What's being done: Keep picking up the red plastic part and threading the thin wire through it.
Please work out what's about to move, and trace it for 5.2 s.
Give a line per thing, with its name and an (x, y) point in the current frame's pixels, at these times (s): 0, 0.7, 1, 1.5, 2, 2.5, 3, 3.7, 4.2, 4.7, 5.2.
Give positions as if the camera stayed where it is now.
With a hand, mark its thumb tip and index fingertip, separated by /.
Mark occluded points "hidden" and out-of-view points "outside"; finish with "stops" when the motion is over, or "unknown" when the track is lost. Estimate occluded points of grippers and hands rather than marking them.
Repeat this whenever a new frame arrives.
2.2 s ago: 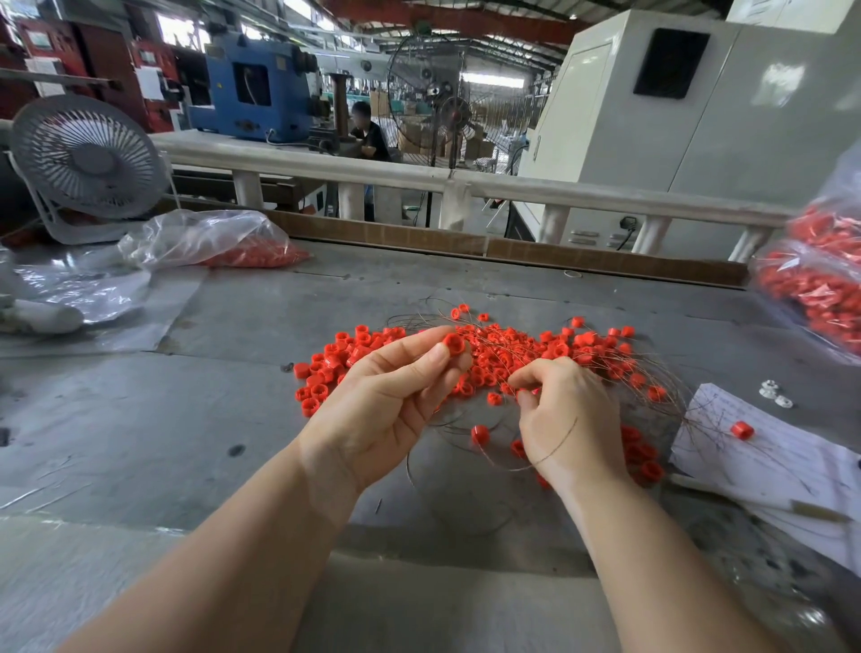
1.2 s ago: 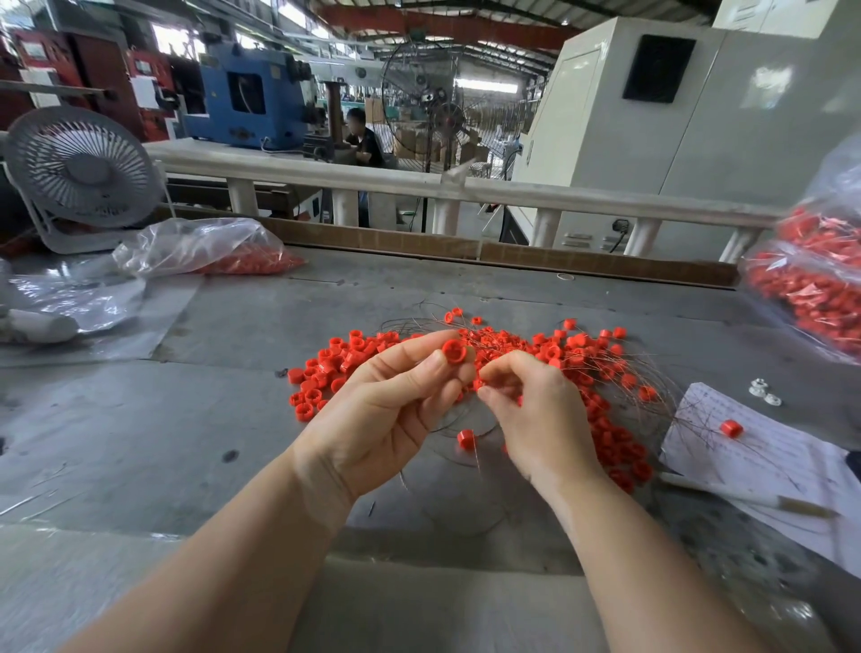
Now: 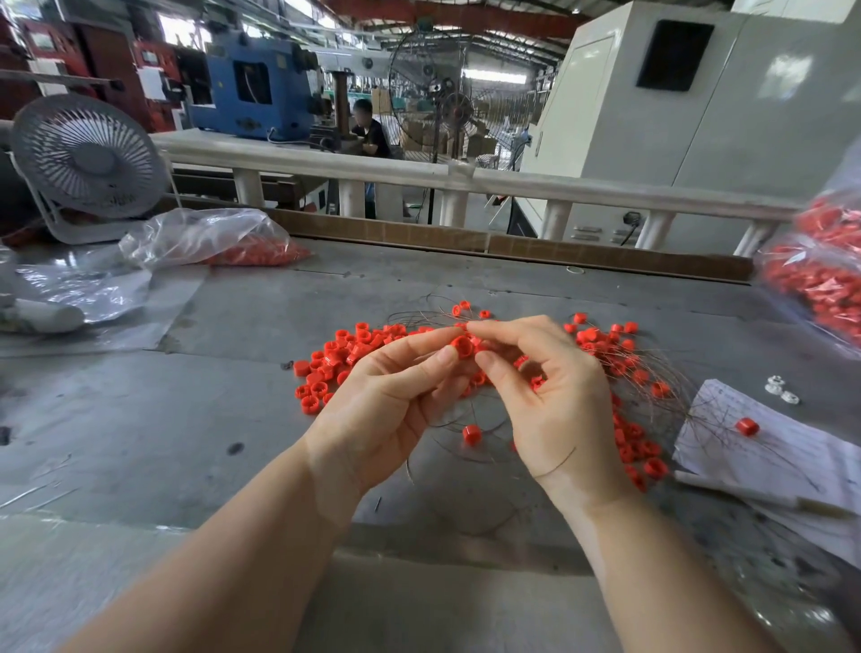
thin wire: (518, 474) (521, 474) (518, 477) (513, 480) (506, 479) (507, 479) (494, 486) (452, 450) stops
left hand: (455, 358)/(479, 334) (458, 355)/(477, 331) (457, 353)/(476, 331) (459, 350)/(475, 328) (457, 351)/(475, 330) (455, 351)/(474, 329) (457, 353)/(473, 337) (456, 354)/(481, 332) (458, 354)/(481, 336) (457, 349)/(478, 328) (452, 341)/(467, 321)
right hand: (477, 349)/(463, 326) (481, 338)/(480, 337) (483, 341)/(480, 339) (480, 341)/(479, 344) (479, 341)/(473, 341) (478, 341)/(471, 343) (476, 342)/(473, 344) (479, 343)/(475, 346) (476, 343)/(472, 347) (487, 333)/(483, 338) (488, 332)/(482, 331)

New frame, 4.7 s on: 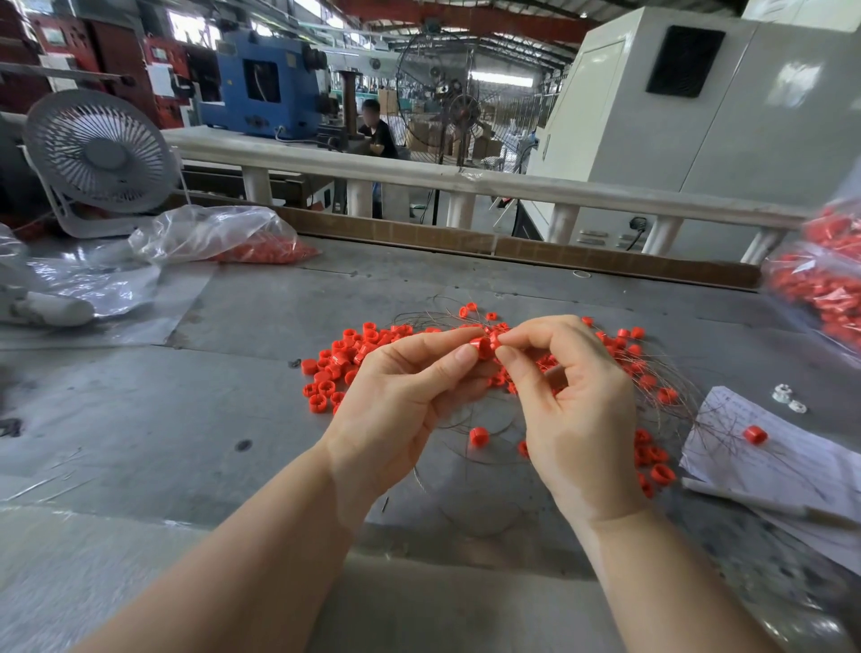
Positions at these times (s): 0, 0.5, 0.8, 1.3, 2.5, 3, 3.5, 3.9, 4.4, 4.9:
red plastic cap: (480, 347) (473, 339) (467, 333) (470, 335) (473, 337) (466, 333) (469, 334) (466, 337) (455, 332) (462, 338)
small red plastic insert: (494, 343) (499, 335) (490, 344) (495, 345) (499, 336) (495, 343) (493, 375) (492, 397) (490, 420) (490, 424)
thin wire: (465, 455) (465, 457) (465, 455) (465, 454) (478, 431) (475, 432) (449, 430) stops
left hand: (474, 354)/(496, 334) (469, 346)/(484, 327) (462, 341)/(480, 322) (463, 344)/(479, 323) (468, 345)/(486, 329) (460, 339)/(476, 320) (461, 343)/(481, 317) (461, 345)/(481, 319) (450, 341)/(469, 315) (455, 346)/(475, 322)
right hand: (504, 339)/(499, 344) (505, 338)/(499, 337) (493, 347)/(492, 351) (492, 347)/(490, 354) (499, 337)/(500, 339) (495, 345)/(492, 346) (475, 361)/(471, 364) (481, 358)/(479, 362) (487, 411)/(485, 416) (477, 362)/(450, 351)

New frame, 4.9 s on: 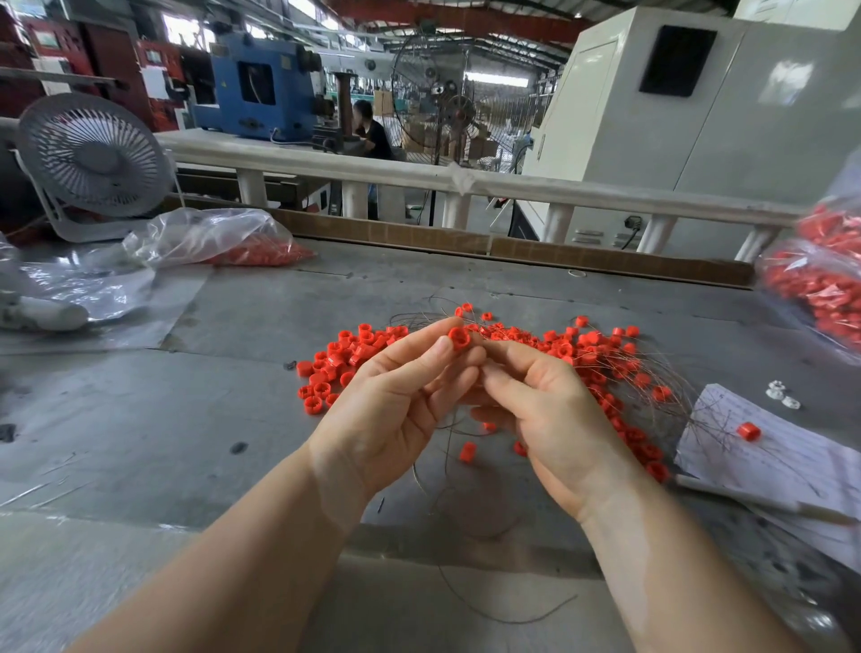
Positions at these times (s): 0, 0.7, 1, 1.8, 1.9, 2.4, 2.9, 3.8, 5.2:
thin wire: (451, 431) (468, 419) (538, 435) (549, 443) (539, 433) (518, 410) (504, 394) stops
right hand: (474, 362)/(446, 351) (461, 379)/(447, 363) (471, 370)/(461, 357) (484, 352)/(486, 358) (488, 349)/(487, 357) (490, 346)/(488, 358) (492, 346)/(487, 357) (486, 351)/(485, 365) (488, 352)/(487, 366)

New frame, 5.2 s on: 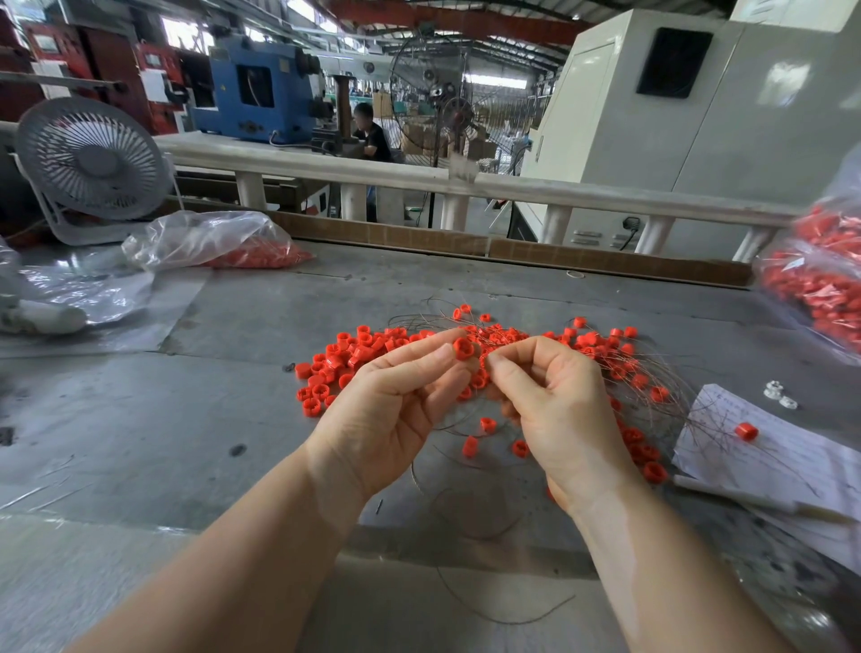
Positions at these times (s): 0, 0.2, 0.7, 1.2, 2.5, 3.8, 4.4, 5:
small red plastic insert: (487, 425) (487, 425) (487, 425) (487, 425) (487, 425) (487, 425) (486, 417) (493, 352)
thin wire: (495, 397) (495, 398) (493, 399) (490, 399) (490, 465) (488, 473) (489, 476) (496, 481)
red plastic cap: (470, 447) (470, 447) (470, 447) (470, 447) (470, 447) (504, 404) stops
right hand: (484, 351)/(482, 365) (483, 354)/(482, 366) (482, 353)/(480, 367) (480, 360)/(478, 369) (469, 390)/(471, 385) (514, 396)/(494, 387) (487, 402)/(479, 400) (497, 344)/(486, 348)

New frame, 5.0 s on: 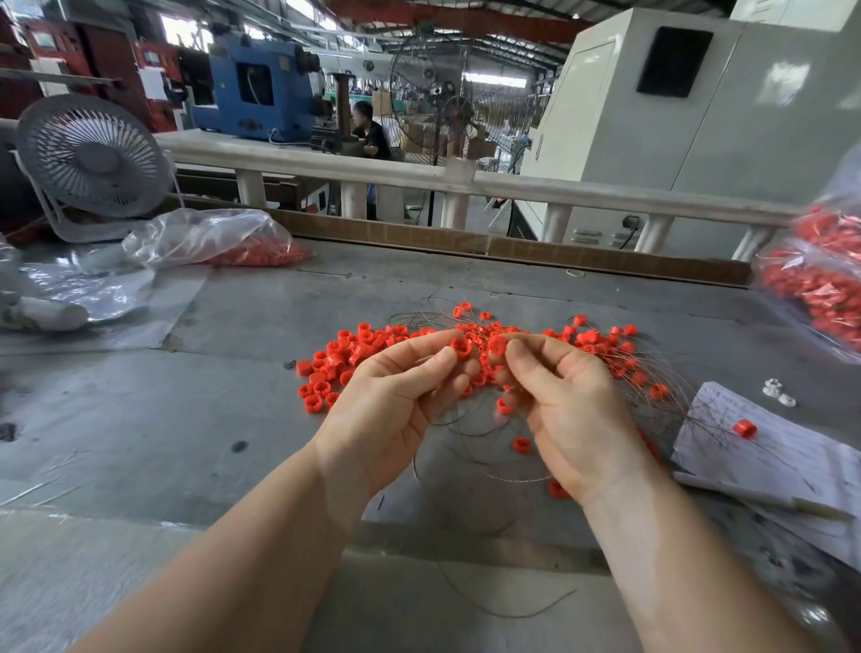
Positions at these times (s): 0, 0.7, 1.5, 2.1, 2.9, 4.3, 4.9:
red plastic cap: (460, 349) (465, 350) (472, 352) (472, 356) (474, 361) (476, 365) (484, 371)
small red plastic insert: (496, 347) (477, 348) (480, 350) (477, 357) (476, 361) (480, 365) (487, 372)
thin wire: (498, 477) (501, 496) (506, 504) (444, 489) (444, 488) (440, 483) (451, 469)
left hand: (455, 359)/(472, 338) (462, 362)/(480, 342) (470, 362)/(480, 344) (471, 364)/(477, 343) (472, 369)/(478, 349) (472, 373)/(484, 356) (463, 376)/(490, 363)
right hand: (499, 341)/(487, 345) (478, 347)/(477, 348) (491, 348)/(485, 349) (487, 356)/(477, 357) (486, 360)/(476, 363) (485, 361)/(477, 362) (480, 379)/(487, 376)

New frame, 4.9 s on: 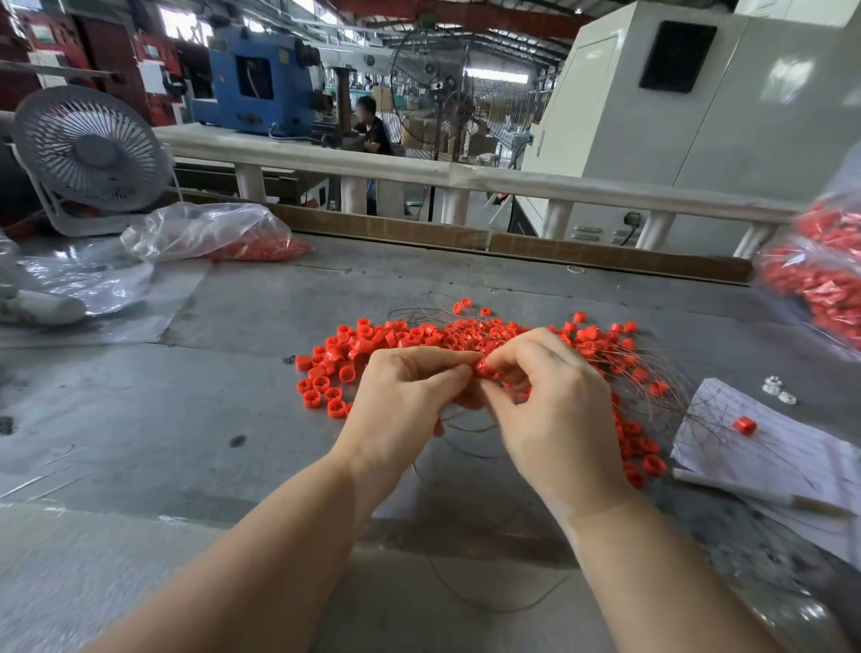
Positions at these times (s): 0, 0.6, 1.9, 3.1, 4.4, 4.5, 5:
red plastic cap: (484, 366) (493, 358) (473, 351) (475, 348) (471, 356) stops
thin wire: (451, 464) (446, 465) (437, 485) stops
left hand: (463, 372)/(490, 358) (442, 387)/(494, 362) (477, 363)/(486, 342) (481, 362)/(490, 344) (472, 351)/(481, 353) (470, 352)/(479, 354) (499, 372)/(496, 349)
right hand: (480, 374)/(487, 372) (485, 360)/(496, 363) (485, 349)/(476, 328) (474, 350)/(476, 330) (495, 338)/(466, 343) (494, 343)/(465, 346) (493, 347)/(478, 342)

